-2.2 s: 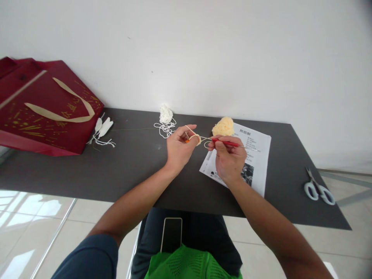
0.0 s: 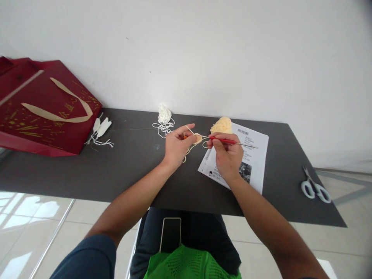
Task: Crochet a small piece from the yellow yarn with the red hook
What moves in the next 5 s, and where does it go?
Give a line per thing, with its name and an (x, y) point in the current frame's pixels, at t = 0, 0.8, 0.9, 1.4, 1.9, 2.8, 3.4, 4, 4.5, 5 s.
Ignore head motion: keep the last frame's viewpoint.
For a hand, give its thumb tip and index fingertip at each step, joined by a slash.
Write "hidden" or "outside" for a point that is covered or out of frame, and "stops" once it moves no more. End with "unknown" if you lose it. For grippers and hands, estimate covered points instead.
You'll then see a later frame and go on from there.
red crochet hook: (224, 140) (227, 140) (226, 138) (220, 136) (219, 136) (216, 137) (221, 137) (223, 142) (222, 148) (223, 138)
left hand: (199, 136)/(195, 125) (195, 141)/(198, 142) (195, 139)/(199, 139) (201, 137)/(199, 131) (199, 136)/(198, 130) (202, 139)/(199, 129) (197, 138)/(196, 124) stops
right hand: (213, 139)/(217, 138) (216, 138)/(221, 139) (217, 136)/(222, 138) (215, 134)/(214, 134) (214, 134)/(215, 135) (213, 134)/(213, 135) (216, 136)/(218, 136) (215, 141)/(219, 140) (212, 147)/(216, 145) (220, 135)/(220, 135)

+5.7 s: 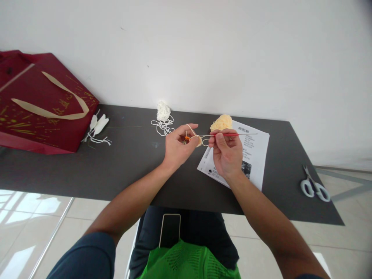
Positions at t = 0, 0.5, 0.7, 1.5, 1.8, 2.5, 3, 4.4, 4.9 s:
red crochet hook: (226, 134) (226, 133) (226, 133) (218, 138) (218, 140) (230, 136) (227, 136) (227, 139) (229, 146)
small yellow crochet piece: (198, 141) (199, 142) (199, 142) (198, 141) (199, 142) (208, 138) (207, 138) (204, 139) (204, 141)
left hand: (200, 137)/(198, 127) (197, 139)/(200, 132) (197, 139)/(200, 130) (199, 138)/(195, 119) (199, 140)/(195, 120) (215, 135)/(204, 120) (210, 136)/(202, 122) (208, 137)/(200, 124) (206, 138)/(199, 124)
right hand: (217, 133)/(222, 133) (217, 132)/(221, 133) (219, 131)/(221, 133) (210, 138)/(215, 135) (205, 140)/(212, 137) (212, 135)/(218, 134) (212, 135)/(217, 133) (210, 136)/(217, 136) (209, 139)/(211, 138)

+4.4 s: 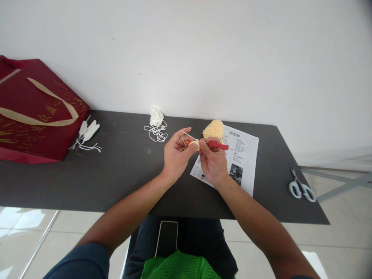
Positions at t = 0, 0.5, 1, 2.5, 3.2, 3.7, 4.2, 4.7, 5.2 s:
red crochet hook: (217, 145) (219, 151) (217, 156) (218, 145) (210, 156) (207, 157) (215, 141) (219, 147) (218, 146)
left hand: (199, 143)/(191, 130) (197, 144)/(191, 130) (194, 142)/(188, 129) (192, 141)/(184, 127) (189, 137)/(180, 127) (191, 137)/(184, 126) (195, 140)/(187, 125) (194, 141)/(186, 126) (193, 139)/(184, 125)
right hand: (201, 142)/(207, 142) (200, 145)/(202, 144) (205, 150)/(203, 143) (205, 144)/(209, 143) (197, 151)/(197, 147) (195, 151)/(195, 146) (204, 141)/(206, 139) (204, 145)/(207, 144) (204, 145)/(207, 143)

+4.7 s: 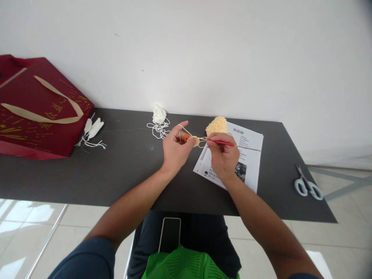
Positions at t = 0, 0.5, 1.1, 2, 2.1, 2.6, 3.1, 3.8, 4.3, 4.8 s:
red crochet hook: (223, 143) (222, 142) (211, 149) (219, 140) (220, 139) (225, 140) (226, 137) (217, 136) (217, 136) (211, 148)
left hand: (197, 138)/(189, 122) (196, 135)/(187, 121) (193, 131)/(180, 118) (197, 136)/(189, 120) (199, 137)/(190, 120) (195, 140)/(189, 119) (195, 141)/(192, 122) (197, 137)/(192, 124) (196, 136)/(191, 121) (196, 134)/(190, 122)
right hand: (208, 141)/(211, 140) (207, 141)/(211, 139) (200, 145)/(199, 139) (207, 140)/(208, 137) (208, 139)/(210, 138) (212, 139)/(214, 139) (214, 137)/(217, 138) (210, 133)/(209, 134) (210, 134)/(208, 134) (201, 144)/(200, 139)

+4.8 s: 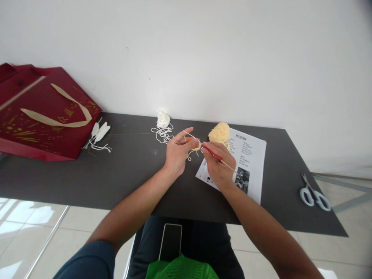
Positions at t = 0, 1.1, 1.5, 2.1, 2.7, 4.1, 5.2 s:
red crochet hook: (214, 154) (227, 143) (227, 143) (222, 141) (215, 144) (220, 155) (217, 149)
left hand: (199, 140)/(193, 128) (199, 145)/(197, 130) (197, 149)/(200, 135) (201, 146)/(201, 141) (200, 145)/(196, 127) (197, 142)/(191, 131) (199, 141)/(193, 128)
right hand: (204, 150)/(203, 145) (217, 141)/(221, 142) (219, 142)/(220, 143) (219, 138)/(218, 141) (210, 142)/(210, 142) (209, 151)/(210, 150) (207, 148)/(208, 144)

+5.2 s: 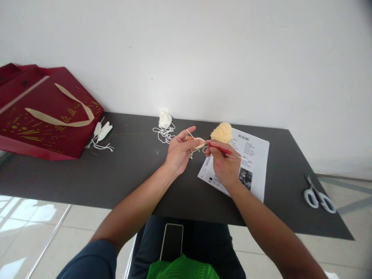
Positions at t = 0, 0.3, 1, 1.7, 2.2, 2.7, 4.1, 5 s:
red crochet hook: (220, 149) (225, 149) (228, 143) (223, 141) (225, 142) (226, 142) (222, 142) (220, 149)
right hand: (210, 148)/(211, 144) (213, 147)/(214, 147) (217, 142)/(220, 142) (217, 139)/(217, 140) (219, 140)/(221, 142) (219, 141)/(222, 142) (217, 140)/(217, 141) (210, 147)/(210, 142)

